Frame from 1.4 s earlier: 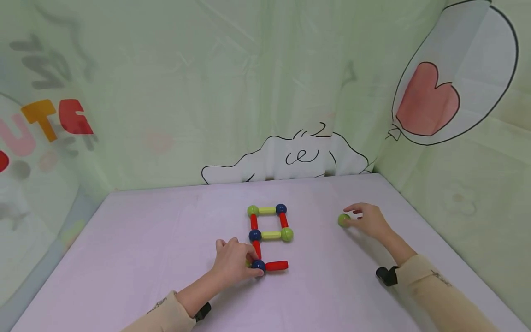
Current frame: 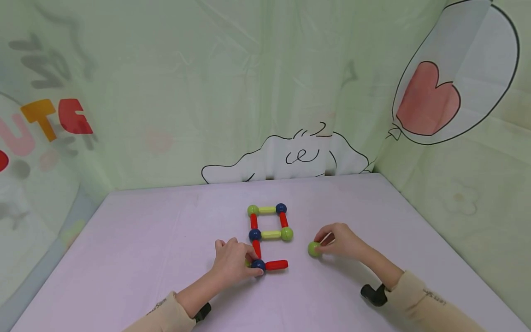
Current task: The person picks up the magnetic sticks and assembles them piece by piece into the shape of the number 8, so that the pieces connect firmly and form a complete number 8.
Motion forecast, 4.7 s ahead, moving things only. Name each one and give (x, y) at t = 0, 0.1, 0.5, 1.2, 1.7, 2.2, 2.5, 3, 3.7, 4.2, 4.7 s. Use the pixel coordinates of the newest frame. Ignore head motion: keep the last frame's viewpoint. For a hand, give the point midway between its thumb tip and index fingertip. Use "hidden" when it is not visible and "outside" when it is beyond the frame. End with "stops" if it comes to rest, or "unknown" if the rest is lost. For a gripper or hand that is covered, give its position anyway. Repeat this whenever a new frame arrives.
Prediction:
green magnetic ball: (314, 249) (311, 252) (299, 261) (295, 265) stops
yellow-green magnetic stick: (248, 263) (248, 263) (248, 263) (248, 263) (248, 263) (248, 263) (241, 262) (243, 249) (269, 246) (283, 247) (289, 248)
right hand: (327, 247) (324, 249) (312, 258) (307, 262) stops

